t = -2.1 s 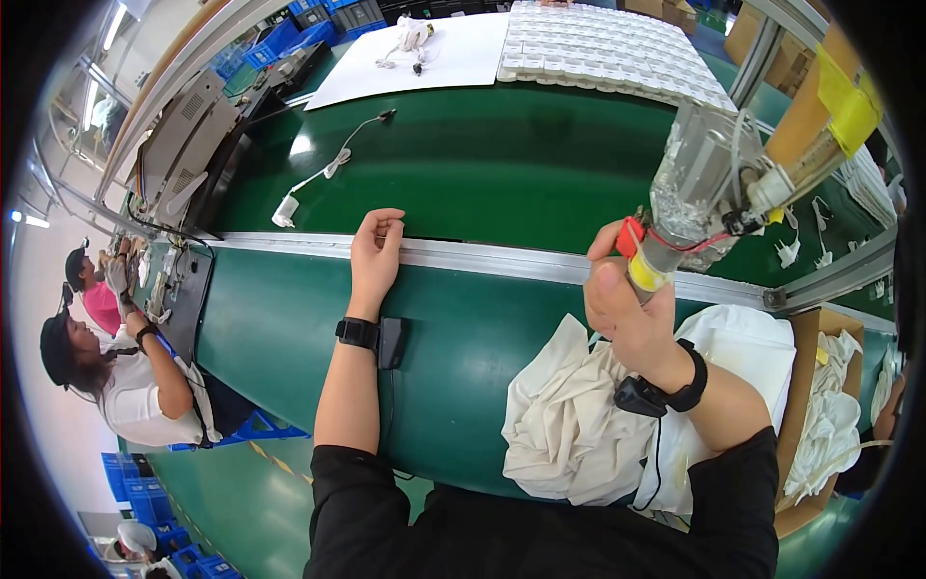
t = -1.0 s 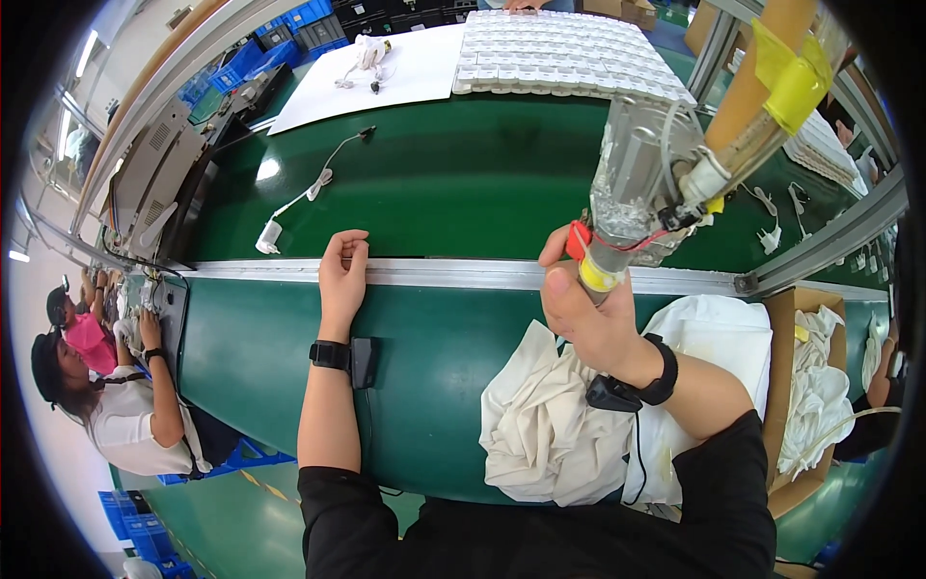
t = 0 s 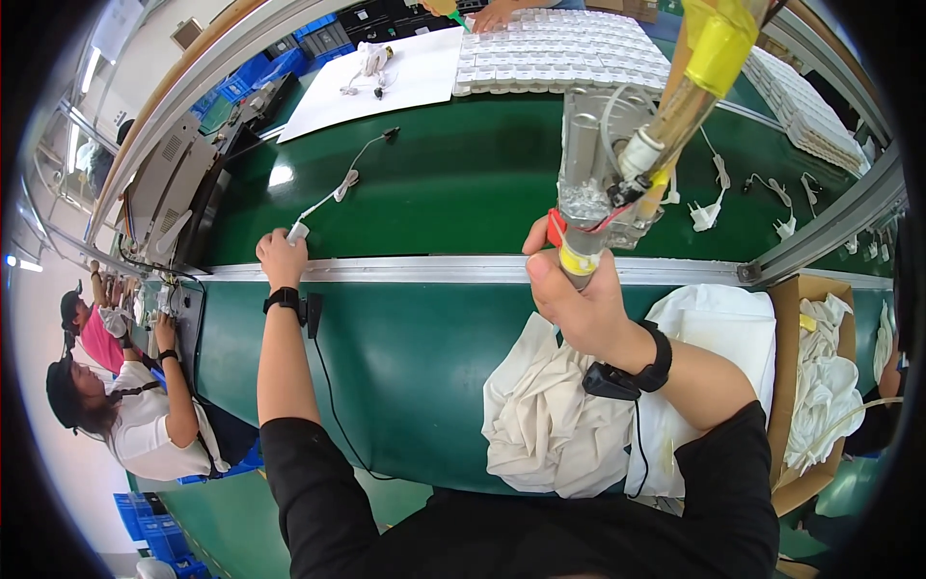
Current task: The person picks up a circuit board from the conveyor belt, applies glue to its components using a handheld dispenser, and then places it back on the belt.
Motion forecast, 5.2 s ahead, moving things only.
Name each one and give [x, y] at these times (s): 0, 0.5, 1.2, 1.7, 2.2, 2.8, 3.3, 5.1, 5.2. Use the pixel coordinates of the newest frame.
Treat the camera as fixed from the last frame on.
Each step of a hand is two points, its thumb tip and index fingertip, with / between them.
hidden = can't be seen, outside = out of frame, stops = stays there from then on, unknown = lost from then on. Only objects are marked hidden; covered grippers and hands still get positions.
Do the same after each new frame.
glue dispenser with red trigger and yellow band: [590, 220] [605, 207] [623, 193] [623, 191] [612, 215] [617, 207] [603, 224] [595, 218] [593, 219]
white corded adapter with open circuit board: [297, 233] [472, 231] [545, 310] [546, 312] [519, 293] [515, 288] [508, 296] [486, 200] [486, 200]
left hand: [292, 238]/[278, 226] [460, 229]/[470, 234] [567, 335]/[581, 308] [569, 340]/[585, 311] [552, 316]/[568, 291] [551, 311]/[568, 290] [546, 305]/[574, 295] [433, 249]/[438, 239] [435, 250]/[440, 240]
right hand: [532, 262]/[531, 251] [547, 245]/[546, 232] [562, 211]/[559, 211] [565, 207]/[559, 210] [555, 240]/[548, 231] [560, 230]/[550, 221] [552, 249]/[538, 235] [524, 252]/[523, 244] [525, 251]/[524, 244]

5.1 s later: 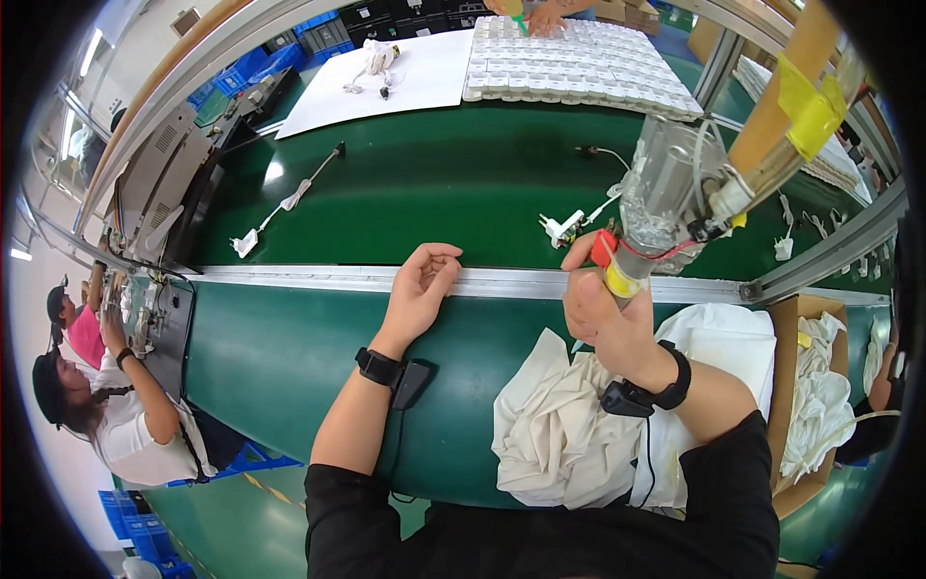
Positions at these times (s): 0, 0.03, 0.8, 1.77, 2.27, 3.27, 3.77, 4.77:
glue dispenser with red trigger and yellow band: [645, 246] [644, 246] [633, 253] [632, 253] [632, 254] [639, 249] [649, 240] [668, 222]
white corded adapter with open circuit board: [245, 243] [245, 243] [245, 243] [245, 243] [245, 243] [379, 262] [495, 279] hidden

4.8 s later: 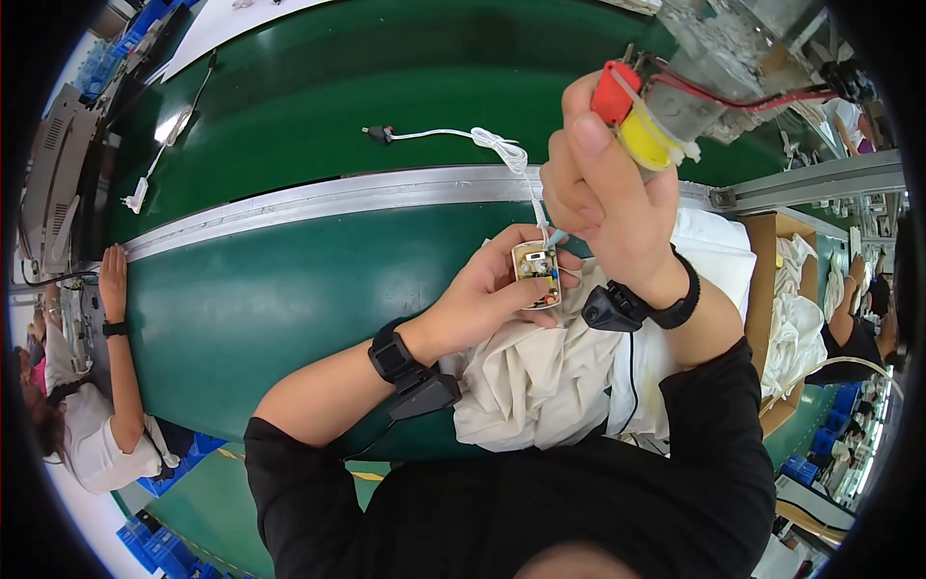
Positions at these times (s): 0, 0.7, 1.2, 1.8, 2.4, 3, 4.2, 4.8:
glue dispenser with red trigger and yellow band: [683, 104] [679, 122] [681, 119] [672, 132] [677, 128] [657, 133] [629, 135] [656, 112]
white corded adapter with open circuit board: hidden [516, 252] [521, 251] [533, 260] [544, 262] [550, 254] hidden hidden
white corded adapter with open circuit board: [136, 197] [136, 197] [136, 197] [136, 197] [136, 197] [136, 197] [136, 197] [463, 191]
right hand: [584, 117]/[561, 119] [583, 145]/[552, 136] [593, 137]/[552, 127] [588, 156]/[541, 143] [598, 150]/[548, 138] [579, 168]/[543, 153] [562, 179]/[543, 167] [575, 141]/[555, 139]

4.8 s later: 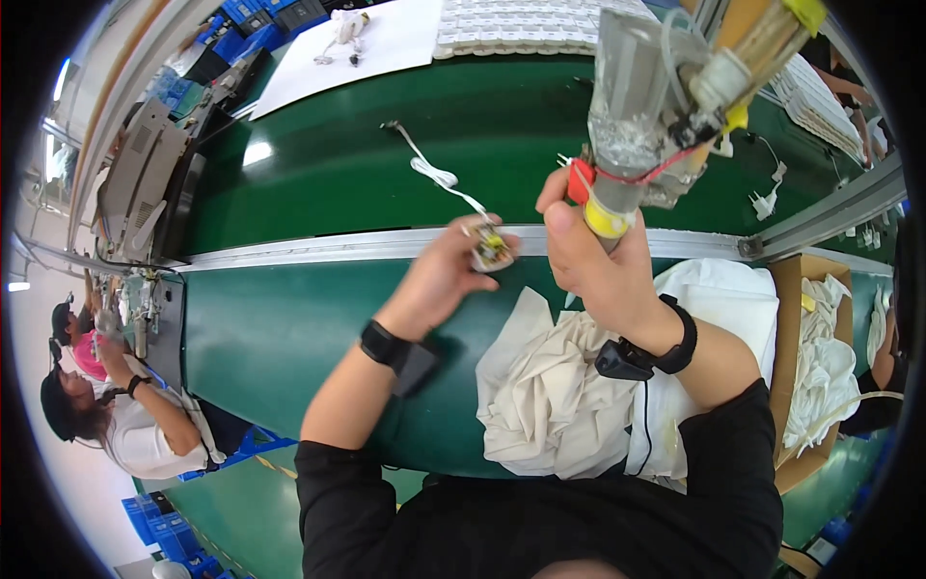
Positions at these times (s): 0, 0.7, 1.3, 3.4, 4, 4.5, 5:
glue dispenser with red trigger and yellow band: [622, 179] [630, 163] [631, 158] hidden [633, 151] [626, 162] [612, 177]
white corded adapter with open circuit board: [491, 248] [532, 292] [522, 286] [524, 292] [529, 292] [525, 290] [516, 288]
left hand: [470, 227]/[494, 219] [559, 323]/[574, 286] [555, 317]/[570, 280] [544, 311]/[560, 282] stops
right hand: [552, 211]/[547, 209] [560, 182]/[550, 183] [559, 178]/[544, 176] unknown

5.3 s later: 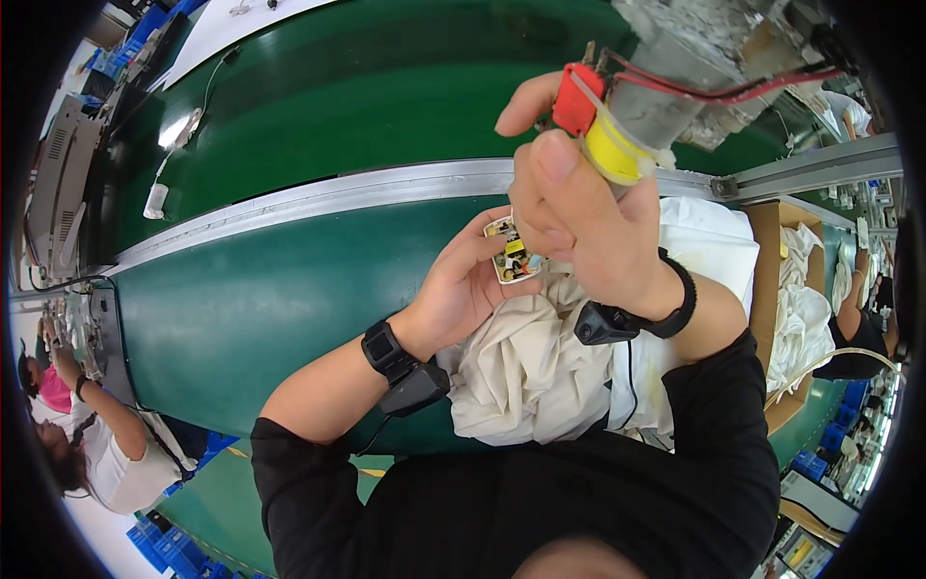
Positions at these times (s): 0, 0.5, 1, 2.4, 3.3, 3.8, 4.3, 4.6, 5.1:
glue dispenser with red trigger and yellow band: [651, 107] [644, 132] [633, 132] [581, 114] [637, 57] [643, 54] [642, 77] [642, 75] [630, 100]
white corded adapter with open circuit board: [512, 250] [528, 267] [530, 267] [682, 112] stops
white corded adapter with open circuit board: [156, 201] [156, 201] [156, 201] [209, 136] [534, 252] [525, 257] [496, 238] [496, 239] [506, 257]
left hand: [501, 237]/[526, 212] [505, 228]/[546, 220] [510, 221]/[545, 206] [215, 137]/[199, 133] [532, 258]/[541, 222] [534, 267]/[543, 228] [500, 234]/[513, 202] [497, 235]/[512, 203] [491, 222]/[536, 210]
right hand: [553, 140]/[516, 126] [548, 171]/[515, 146] [557, 171]/[515, 148] [474, 173]/[466, 160] [543, 79]/[518, 83] [550, 65]/[522, 82] [534, 109]/[507, 112] [534, 101]/[507, 106] [522, 140]/[493, 128]

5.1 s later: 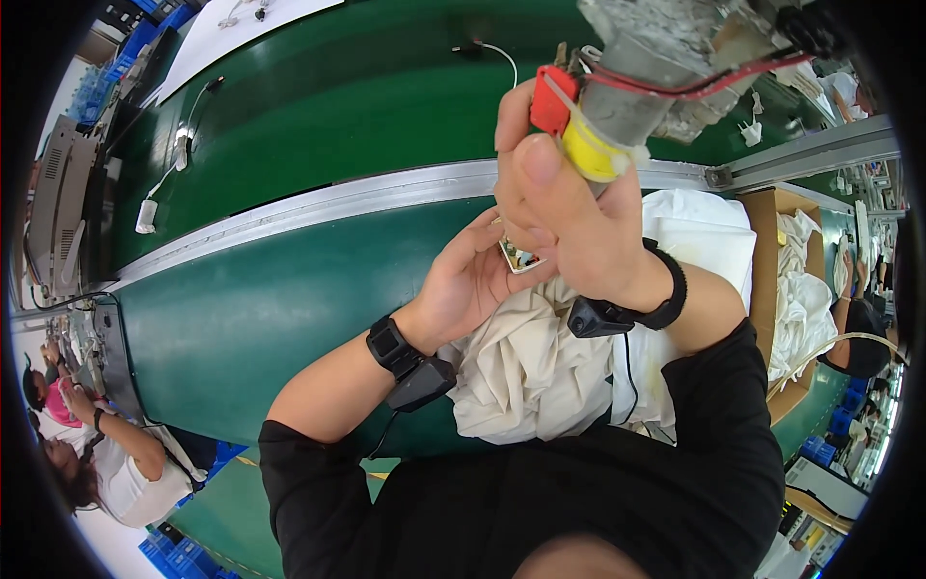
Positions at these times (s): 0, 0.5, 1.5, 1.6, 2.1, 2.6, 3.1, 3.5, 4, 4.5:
glue dispenser with red trigger and yellow band: [625, 104] [627, 94] [578, 103] [574, 103] [548, 110] [570, 89] [616, 51] [620, 56] [621, 57] [618, 90]
white corded adapter with open circuit board: [519, 252] [536, 246] [456, 66] [456, 66] hidden hidden hidden hidden hidden hidden
white corded adapter with open circuit board: [146, 216] [146, 216] [146, 216] [146, 216] [176, 193] [389, 181] [519, 254] [516, 265] [515, 265] [491, 244]
left hand: [496, 222]/[538, 208] [503, 225]/[538, 206] [210, 154]/[192, 142] [185, 174]/[167, 165] [179, 198]/[166, 191] [404, 172]/[406, 164] [522, 255]/[535, 224] [527, 269]/[538, 230] [527, 270]/[537, 227] [492, 241]/[504, 206]
right hand: [530, 146]/[499, 134] [546, 126]/[502, 112] [480, 158]/[463, 148] [472, 161]/[457, 151] [482, 160]/[471, 145] [499, 141]/[487, 131] [525, 75]/[501, 84] [533, 74]/[504, 92] [529, 79]/[503, 90] [516, 124]/[488, 125]

